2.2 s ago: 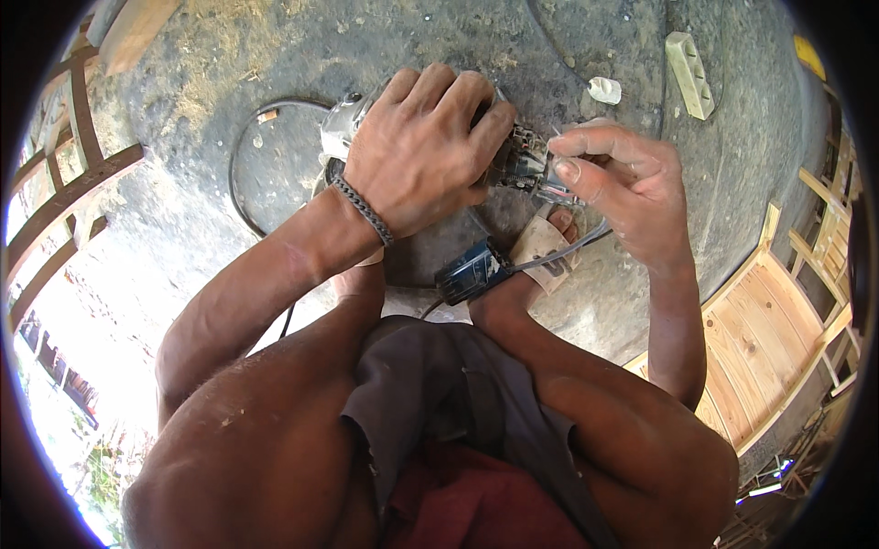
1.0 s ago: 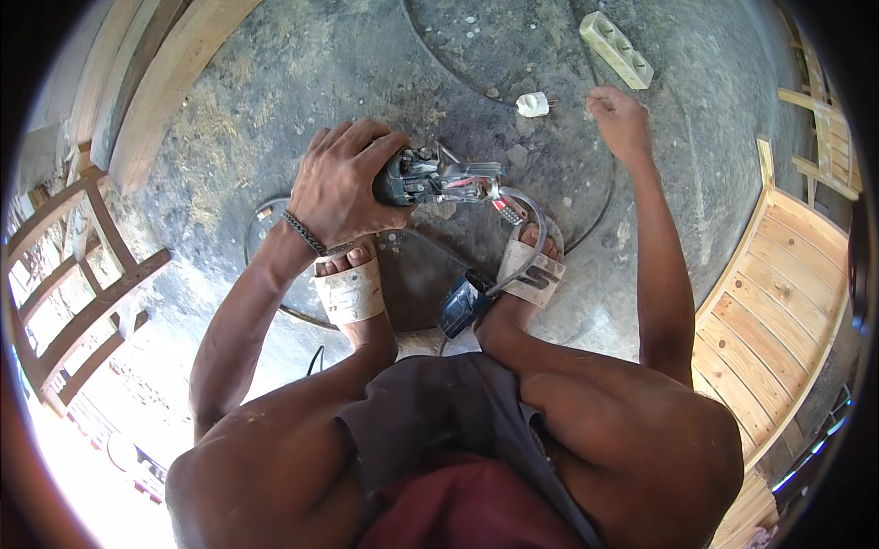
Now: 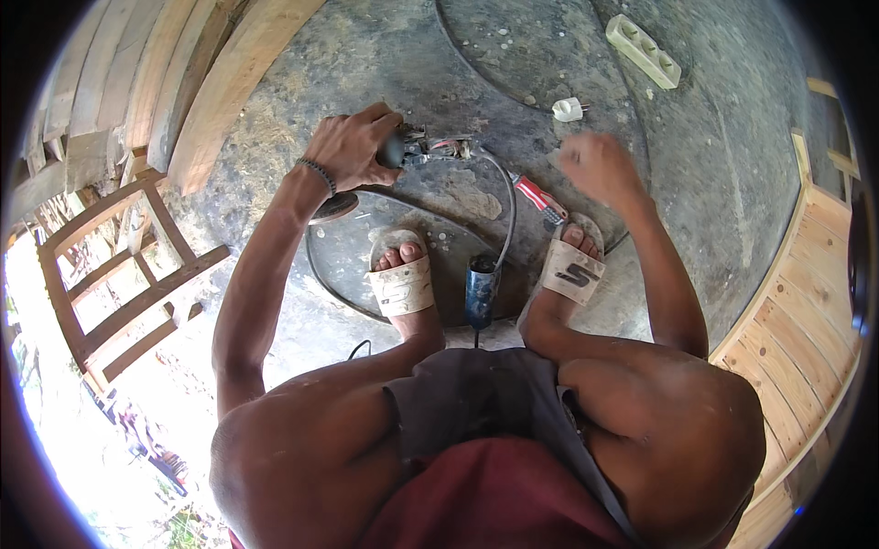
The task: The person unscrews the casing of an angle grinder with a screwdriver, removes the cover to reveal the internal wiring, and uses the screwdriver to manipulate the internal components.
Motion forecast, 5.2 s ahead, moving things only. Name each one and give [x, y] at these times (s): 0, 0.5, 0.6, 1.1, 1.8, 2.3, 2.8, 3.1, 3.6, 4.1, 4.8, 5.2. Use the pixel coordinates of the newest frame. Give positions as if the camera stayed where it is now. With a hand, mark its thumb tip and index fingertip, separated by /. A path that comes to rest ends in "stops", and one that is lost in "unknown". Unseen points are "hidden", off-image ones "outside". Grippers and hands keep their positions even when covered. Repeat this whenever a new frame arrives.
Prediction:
angle grinder: [385, 148] [389, 137] [385, 136] [363, 135] [262, 131] [270, 137] [263, 138] [295, 142] [328, 154] [345, 155] [368, 163] [395, 136]
blue grinder cover: [481, 291] [474, 285] [479, 283] [514, 202] [480, 189] [474, 216] [454, 222] [419, 226] [425, 219] [425, 223] [442, 243] [505, 240]
left hand: [388, 172]/[395, 123] [398, 163]/[396, 114] [394, 163]/[394, 110] [356, 161]/[364, 109] [282, 152]/[257, 95] [269, 161]/[263, 103] [257, 142]/[263, 110] [292, 145]/[316, 120] [328, 151]/[346, 132] [340, 149]/[368, 134] [355, 164]/[388, 145] [397, 121]/[442, 96]
right hand: [561, 164]/[574, 160] [470, 306]/[502, 284] [475, 298]/[502, 285] [518, 219]/[503, 204] [473, 244]/[491, 166] [499, 266]/[507, 188] [498, 268]/[511, 190] [477, 272]/[495, 192] [475, 269]/[505, 196] [478, 275]/[511, 200] [480, 282]/[503, 202] [497, 278]/[504, 144]

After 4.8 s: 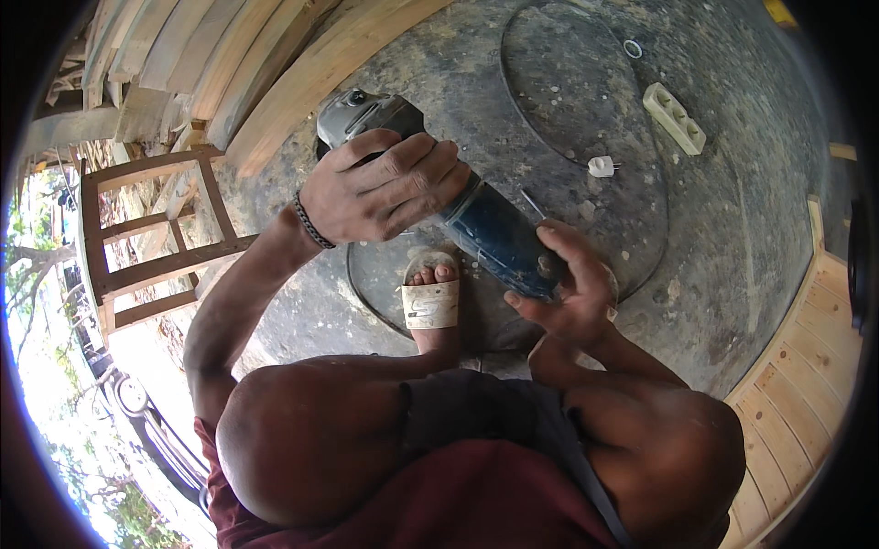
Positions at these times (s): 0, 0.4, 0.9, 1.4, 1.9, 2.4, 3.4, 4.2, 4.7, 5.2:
angle grinder: [437, 181] [467, 162] [681, 33] [630, 80] [583, 111] [540, 101] [416, 130] [457, 138] [483, 132] [508, 131]
blue grinder cover: [504, 240] [525, 234] [693, 224] [629, 177] [597, 204] [568, 183] [454, 179] [488, 191] [515, 193] [531, 206]
white plug with black cord: [600, 166] [600, 166] [600, 166] [600, 166] [600, 166] [600, 166] [600, 166] [673, 90] [667, 96] [664, 101]
left hand: [425, 180]/[459, 169] [473, 151]/[511, 138] [737, 246]/[846, 215] [591, 31]/[632, 65] [595, 89]/[595, 92] [553, 113]/[557, 111] [407, 113]/[425, 104] [454, 119]/[468, 114] [495, 119]/[496, 125] [539, 138]/[527, 137]
right hand: [509, 301]/[540, 232] [528, 293]/[547, 186] [639, 266]/[732, 168] [611, 211]/[649, 150] [573, 236]/[625, 175] [539, 215]/[595, 156] [610, 180]/[613, 170] [665, 89]/[678, 96] [649, 93]/[667, 100] [651, 97]/[666, 107]

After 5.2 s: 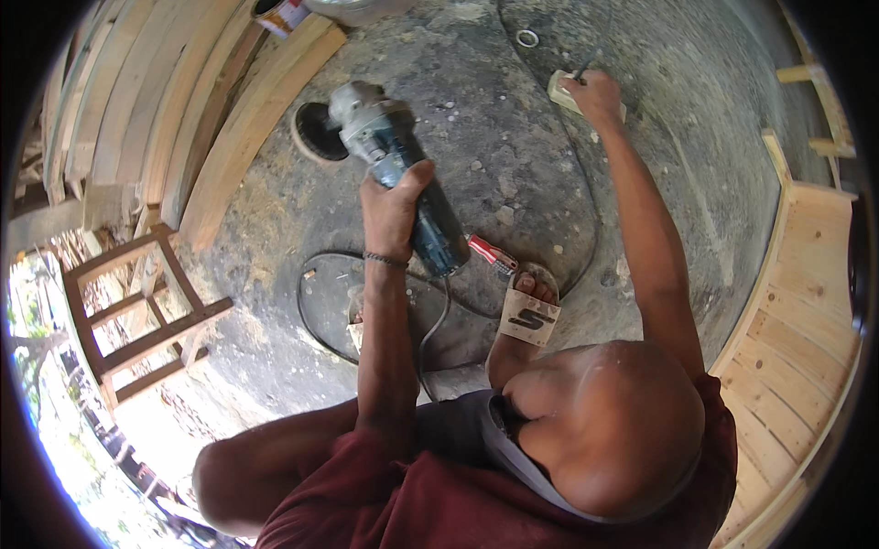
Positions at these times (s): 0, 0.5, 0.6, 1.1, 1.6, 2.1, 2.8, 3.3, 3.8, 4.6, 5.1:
angle grinder: [397, 165] [437, 153] [448, 156] [464, 156] [463, 160] [375, 169] [326, 189] [330, 189] [338, 186] stops
blue grinder cover: [434, 231] [458, 232] [466, 235] [474, 242] [470, 242] [405, 231] [370, 229] [371, 219] [382, 219] stops
small screw: hidden hidden hidden hidden hidden hidden [449, 108] [415, 248] [421, 252] [418, 250] [415, 248]
left hand: [425, 165]/[419, 165] [471, 169]/[438, 158] [484, 174]/[449, 162] [499, 182]/[447, 164] [493, 186]/[449, 164] [402, 180]/[390, 170] [320, 184]/[339, 170] [298, 171]/[332, 157] [303, 166]/[341, 152] [312, 165]/[348, 153] [300, 167]/[348, 156]
right hand: [562, 80]/[581, 86] [508, 102]/[532, 87] [465, 130]/[488, 91] [456, 139]/[473, 114] [449, 152]/[477, 113] [481, 133]/[494, 113] [452, 110]/[454, 104] [426, 258]/[424, 244] [432, 258]/[430, 246] [424, 257]/[427, 241] [423, 258]/[429, 242]

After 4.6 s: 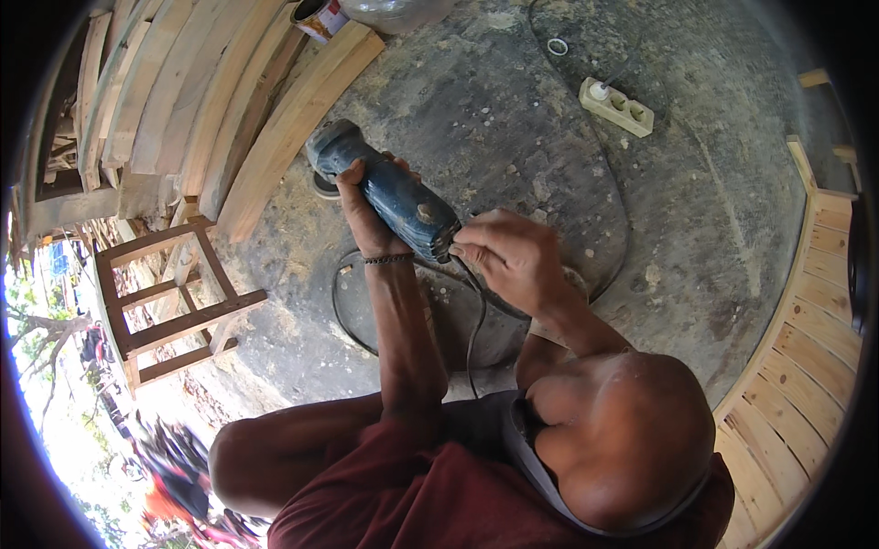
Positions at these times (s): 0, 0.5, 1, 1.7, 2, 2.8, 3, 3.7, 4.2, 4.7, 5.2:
red-handled screwdriver: hidden hidden hidden [515, 244] [534, 251] [524, 274] stops
left hand: [352, 162]/[386, 153] [340, 164]/[385, 156] [348, 162]/[390, 155] [335, 166]/[374, 158] [326, 171]/[363, 162] [329, 170]/[366, 161] [331, 168]/[366, 161] [334, 166]/[362, 161] [338, 166]/[365, 160] stops
right hand: [457, 250]/[461, 234] [457, 252]/[462, 236] [465, 246]/[469, 234] [512, 251]/[523, 234] [531, 265]/[532, 237] [525, 282]/[527, 257] [529, 276]/[531, 258] [518, 275]/[528, 256] [514, 271]/[525, 259] [515, 272]/[527, 253] [511, 276]/[522, 248]

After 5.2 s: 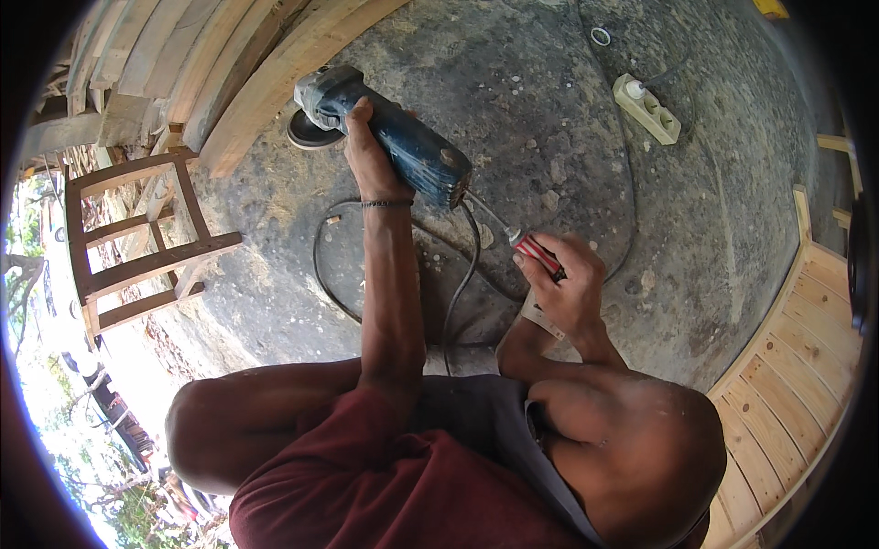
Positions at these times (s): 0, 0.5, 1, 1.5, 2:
angle grinder: [385, 129] [388, 131] [400, 131] [395, 133] [406, 133]
blue grinder cover: [429, 162] [430, 163] [439, 165] [436, 169] [445, 170]
left hand: [357, 103]/[387, 106] [363, 102]/[389, 105] [373, 100]/[398, 105] [369, 103]/[400, 106] [382, 104]/[411, 107]
right hand: [522, 257]/[539, 229] [527, 253]/[543, 236] [525, 259]/[537, 238] [536, 249]/[516, 256] [531, 271]/[539, 242]

